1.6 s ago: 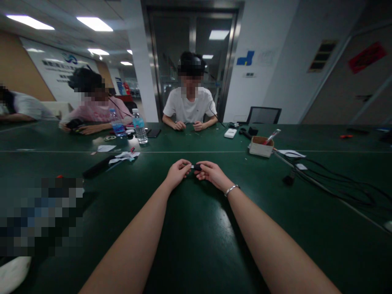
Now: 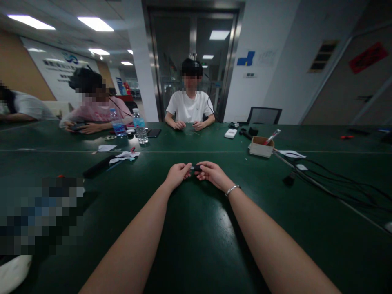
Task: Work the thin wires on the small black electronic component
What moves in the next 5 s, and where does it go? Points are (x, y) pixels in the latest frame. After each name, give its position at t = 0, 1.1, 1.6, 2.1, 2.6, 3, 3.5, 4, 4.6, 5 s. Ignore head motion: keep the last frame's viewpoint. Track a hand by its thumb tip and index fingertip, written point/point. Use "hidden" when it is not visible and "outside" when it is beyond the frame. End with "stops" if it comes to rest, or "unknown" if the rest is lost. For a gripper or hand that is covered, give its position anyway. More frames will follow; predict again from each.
left hand: (192, 163)/(191, 172) (193, 164)/(192, 169) (194, 168)/(193, 165) stops

